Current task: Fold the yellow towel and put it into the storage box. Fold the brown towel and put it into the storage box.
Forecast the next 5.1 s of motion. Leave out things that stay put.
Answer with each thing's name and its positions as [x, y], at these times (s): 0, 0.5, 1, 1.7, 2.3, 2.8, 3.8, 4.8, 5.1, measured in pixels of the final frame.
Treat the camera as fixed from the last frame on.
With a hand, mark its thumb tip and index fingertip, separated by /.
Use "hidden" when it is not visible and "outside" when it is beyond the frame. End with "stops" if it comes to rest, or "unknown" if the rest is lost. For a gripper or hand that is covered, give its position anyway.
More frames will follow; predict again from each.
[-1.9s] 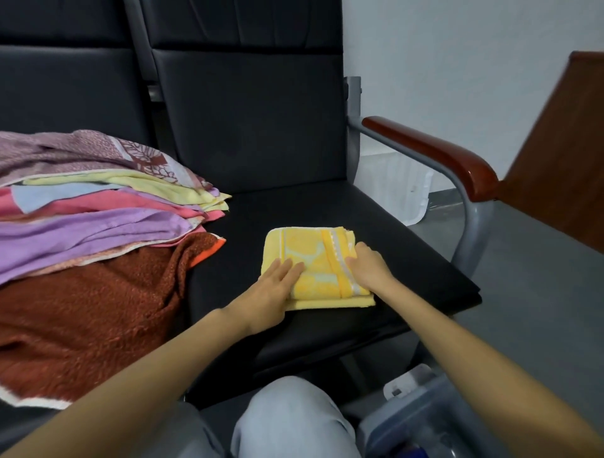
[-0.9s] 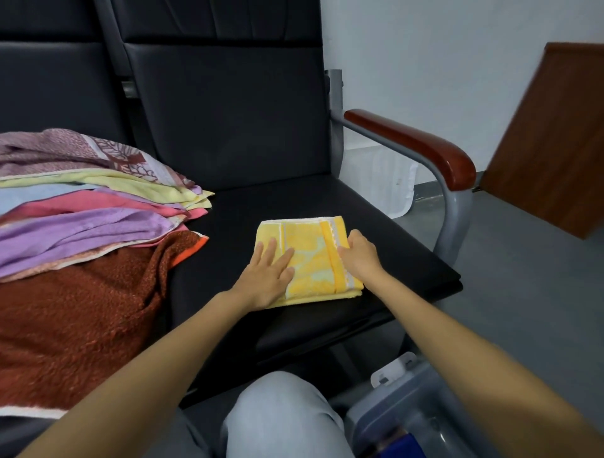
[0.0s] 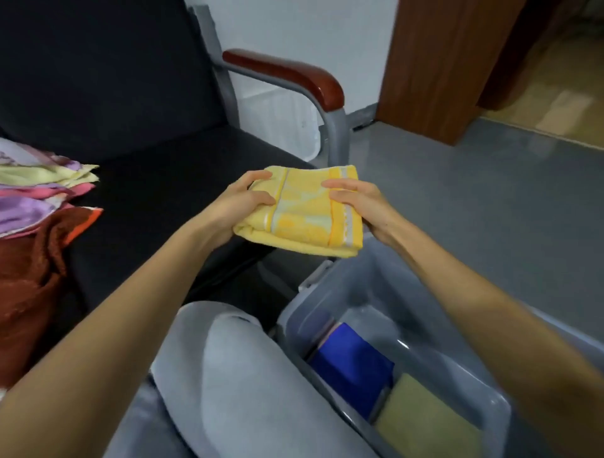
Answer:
yellow patterned towel: [302, 210] [391, 349] [354, 361] [357, 362] hidden hidden hidden hidden hidden
brown towel with orange leaf border: [30, 279] [30, 279] [30, 279] [30, 279] [30, 279] outside outside [127, 248] [107, 248]
left hand: [272, 195]/[274, 172] [357, 325]/[368, 310] [316, 343]/[328, 337] [320, 216]/[324, 210] outside/[5, 247] outside [57, 275]/[14, 250] [70, 243]/[82, 239] [32, 217]/[46, 223]
right hand: [328, 194]/[321, 186] [400, 359]/[400, 330] [376, 403]/[365, 375] [343, 252]/[335, 240] [48, 232]/[29, 236] [5, 268]/outside [102, 155]/[95, 158] [147, 223]/[121, 208] [125, 183]/[131, 174]

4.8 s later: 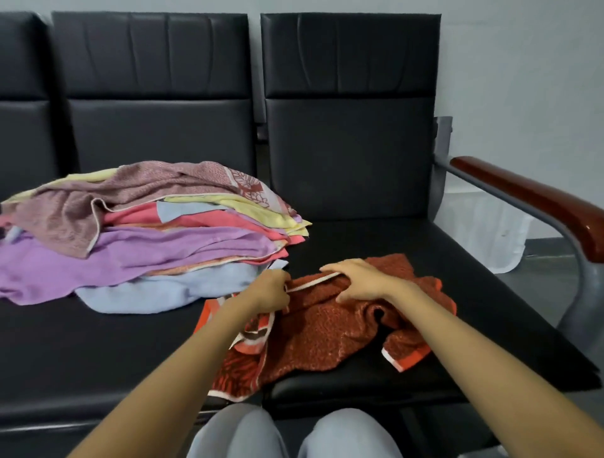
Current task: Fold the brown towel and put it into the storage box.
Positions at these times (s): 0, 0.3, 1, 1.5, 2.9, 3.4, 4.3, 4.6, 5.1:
brown towel with orange leaf border: [321, 326] [313, 324] [346, 236] [338, 295] [338, 306] [325, 267] [324, 230] [342, 212] [366, 233]
left hand: [282, 293]/[288, 291] [272, 265]/[277, 272] [248, 183]/[256, 167] [322, 260]/[310, 266] [324, 239]/[326, 235] [262, 186]/[271, 174] [218, 170]/[232, 159] [210, 121]/[220, 112] [213, 81]/[214, 69]
right hand: [336, 300]/[321, 275] [337, 260]/[346, 257] [427, 179]/[423, 174] [379, 315]/[384, 327] [337, 245]/[337, 250] [374, 254]/[349, 234] [433, 207]/[459, 211] [510, 156]/[515, 145] [576, 50]/[578, 59]

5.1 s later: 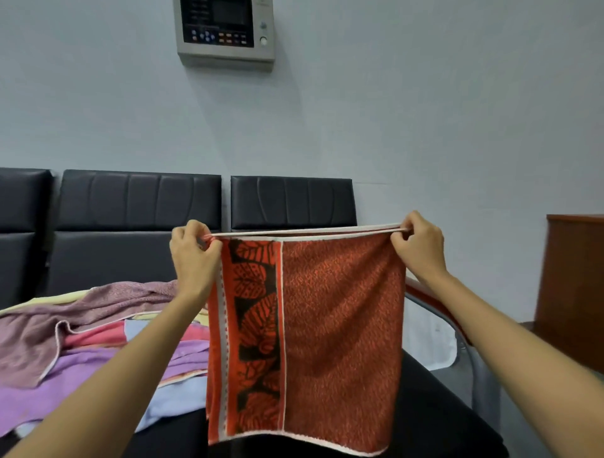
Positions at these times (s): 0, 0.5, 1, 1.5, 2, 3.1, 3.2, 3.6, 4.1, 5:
brown towel with orange leaf border: [307, 335] [320, 304] [334, 369] [331, 413] [326, 413] [338, 422] [339, 421] [347, 410] [354, 416] outside
left hand: [209, 242]/[212, 237] [239, 228]/[241, 226] [252, 348]/[246, 341] [254, 366]/[248, 363] [256, 372]/[246, 373] [352, 366]/[353, 374] [336, 355]/[336, 362] [331, 363]/[333, 363] [342, 399]/[341, 382] outside
right hand: [400, 230]/[403, 234] [410, 224]/[402, 223] [439, 322]/[440, 332] [411, 359]/[409, 368] [392, 374]/[388, 368] [367, 362]/[358, 390] [355, 375]/[355, 393] [362, 380]/[368, 384] [373, 381]/[386, 377] outside

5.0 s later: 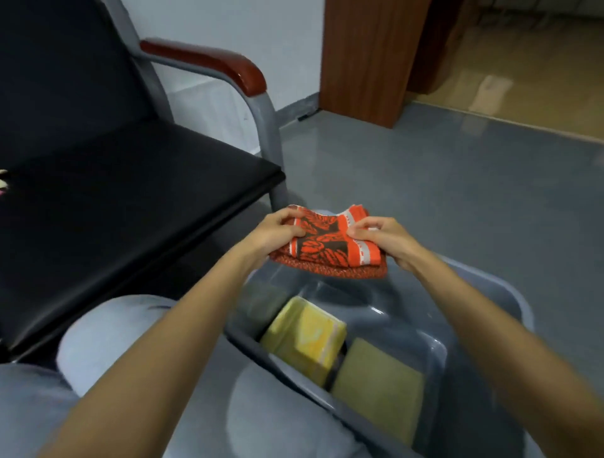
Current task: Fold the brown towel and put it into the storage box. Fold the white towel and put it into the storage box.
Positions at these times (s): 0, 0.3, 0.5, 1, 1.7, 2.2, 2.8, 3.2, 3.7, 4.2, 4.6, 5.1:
brown towel with orange leaf border: [328, 243] [381, 337] [390, 360] [384, 390] [382, 384] [373, 396] hidden hidden hidden hidden hidden hidden
white striped towel: outside outside outside outside outside outside outside outside outside outside outside [30, 204]
left hand: [303, 230]/[307, 213] [352, 322]/[362, 311] [354, 355]/[370, 350] [326, 356]/[332, 338] [329, 354]/[331, 338] [330, 299]/[332, 298] [9, 195]/[26, 183] outside outside outside outside outside
right hand: [347, 236]/[349, 233] [403, 339]/[398, 325] [413, 367]/[405, 354] [359, 416]/[347, 392] [339, 404]/[342, 385] [345, 333]/[345, 343] [59, 187]/[51, 198] outside outside outside outside [113, 108]/[123, 111]

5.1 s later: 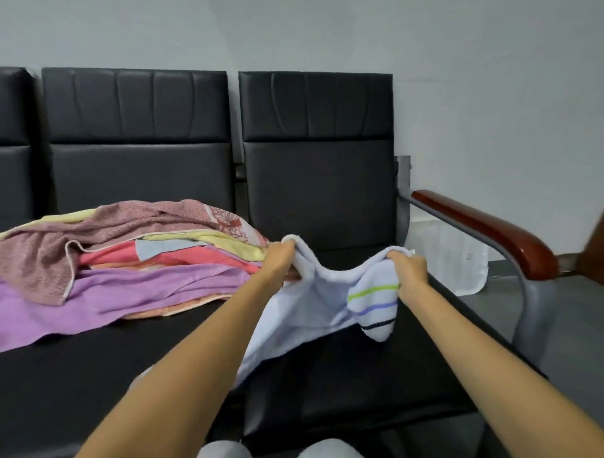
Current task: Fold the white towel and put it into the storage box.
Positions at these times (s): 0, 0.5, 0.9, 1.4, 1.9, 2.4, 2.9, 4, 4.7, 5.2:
white striped towel: [302, 304] [354, 308] [365, 316] [352, 310] [338, 313] [337, 317] [301, 329] [316, 280] [333, 314] [337, 316]
left hand: [294, 243]/[301, 247] [323, 297]/[321, 303] [363, 315]/[357, 304] [334, 273]/[322, 265] [388, 297]/[386, 289] [323, 267]/[329, 270] [321, 290]/[311, 277] [279, 230]/[279, 244] [299, 264]/[289, 279] [306, 271]/[302, 278]
right hand: [390, 255]/[392, 256] [406, 309]/[410, 307] [393, 291]/[392, 290] [422, 270]/[418, 272] [394, 284]/[387, 291] [379, 294]/[367, 271] [329, 264]/[346, 276] [353, 237]/[352, 241] [336, 284]/[334, 281] [354, 290]/[358, 292]

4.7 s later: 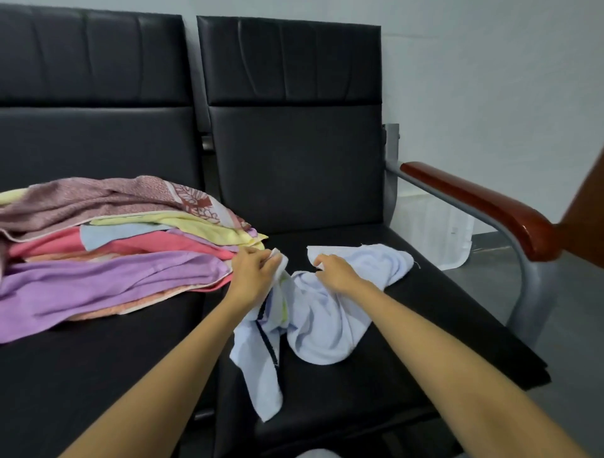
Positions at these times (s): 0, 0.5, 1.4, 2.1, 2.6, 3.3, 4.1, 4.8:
white striped towel: [316, 312] [323, 317] [304, 321] [293, 292] [289, 284] [299, 259] [326, 273] [317, 273]
left hand: [276, 251]/[264, 270] [285, 258]/[280, 267] [279, 282]/[279, 268] [222, 221]/[229, 222] [205, 187]/[209, 187] [181, 138]/[187, 145] [164, 68]/[138, 96] [199, 111]/[182, 142]
right hand: [320, 270]/[317, 266] [339, 276]/[345, 279] [306, 259]/[316, 263] [368, 253]/[349, 238] [399, 283]/[381, 269] [442, 167]/[449, 179] [487, 91]/[501, 97] [472, 163]/[498, 152]

